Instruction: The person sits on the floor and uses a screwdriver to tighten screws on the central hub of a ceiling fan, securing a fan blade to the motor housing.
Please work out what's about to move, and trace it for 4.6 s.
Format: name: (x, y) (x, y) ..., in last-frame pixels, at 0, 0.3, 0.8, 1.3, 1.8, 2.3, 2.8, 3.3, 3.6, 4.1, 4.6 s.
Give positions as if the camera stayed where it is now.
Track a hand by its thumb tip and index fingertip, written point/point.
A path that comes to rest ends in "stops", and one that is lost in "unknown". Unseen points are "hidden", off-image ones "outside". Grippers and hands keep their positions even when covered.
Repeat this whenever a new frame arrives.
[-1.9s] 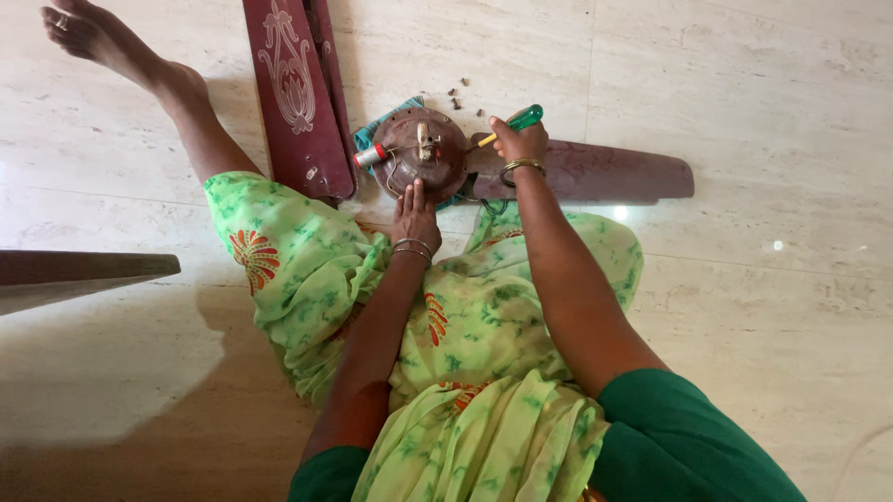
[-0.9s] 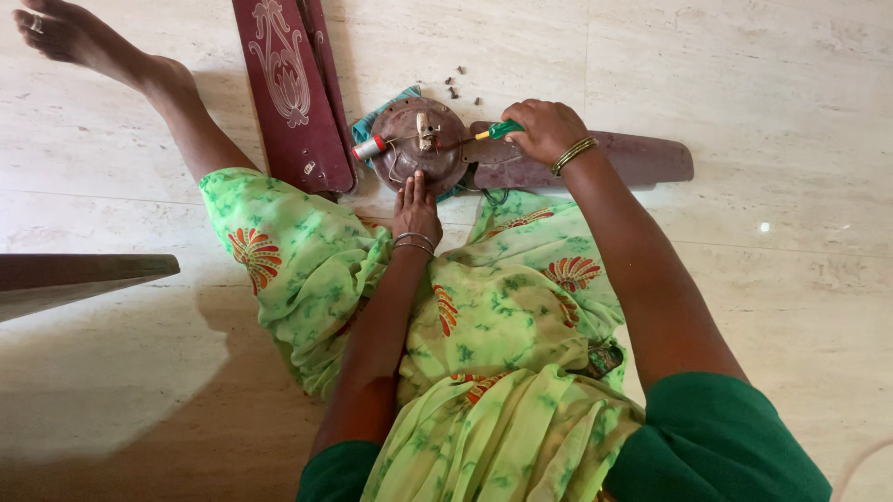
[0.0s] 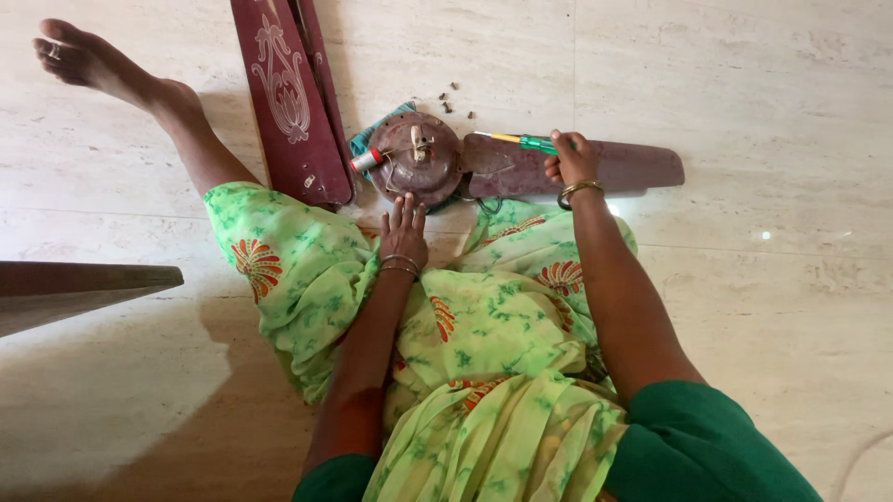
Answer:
green-handled screwdriver: (520, 141) (540, 143) (544, 149) (521, 91) stops
small metal screw: (470, 114) (470, 114) (470, 114) (470, 114) (476, 141) (481, 168) (478, 167) (477, 169) (475, 170) (475, 177) (484, 170)
right hand: (554, 132)/(553, 144) (568, 146)/(563, 154) (562, 172)/(568, 174) (498, 134)/(497, 125) (490, 120)/(487, 117) (486, 173)/(484, 163) (485, 173)/(481, 167) (483, 174)/(478, 169) (484, 174)/(478, 169) (479, 181)/(483, 175) (490, 171)/(486, 160)

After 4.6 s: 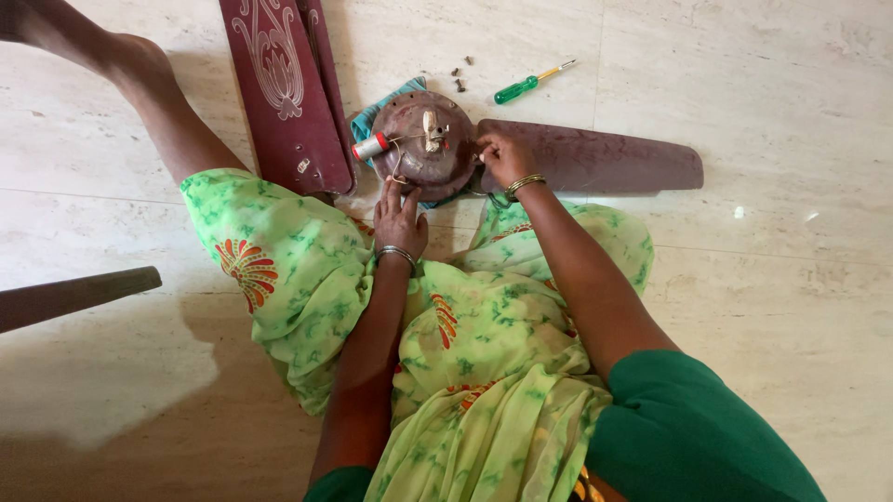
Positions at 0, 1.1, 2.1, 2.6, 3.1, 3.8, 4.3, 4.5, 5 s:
green-handled screwdriver: (533, 81) (533, 81) (533, 81) (533, 81) (533, 81) (577, 63) (606, 160) (582, 168) (590, 178)
left hand: (421, 219)/(416, 188) (419, 217)/(417, 189) (421, 218)/(417, 188) (422, 217)/(419, 187) (421, 215)/(417, 187) (411, 215)/(410, 189) (405, 234)/(402, 200) (406, 239)/(401, 206) (406, 242)/(399, 216)
right hand: (484, 155)/(481, 142) (476, 163)/(476, 156) (479, 167)/(484, 149) (471, 158)/(482, 157) (528, 108)/(531, 103) (528, 89)/(535, 73) (572, 138)/(584, 127) (539, 143)/(553, 129) (524, 139)/(542, 128)

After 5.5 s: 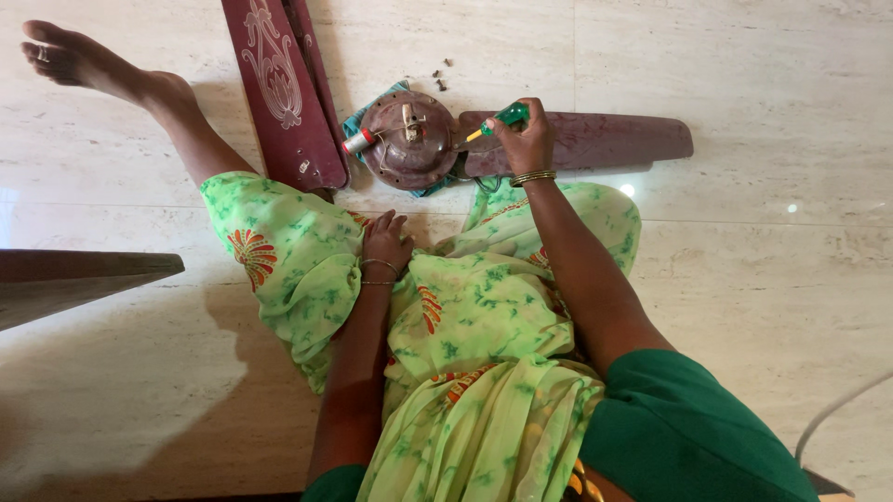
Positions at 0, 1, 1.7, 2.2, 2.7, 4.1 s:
right hand: (488, 119)/(512, 110) (489, 115)/(515, 109) (490, 113)/(516, 109) (492, 112)/(515, 109) (491, 111)/(516, 106) (495, 111)/(504, 85)

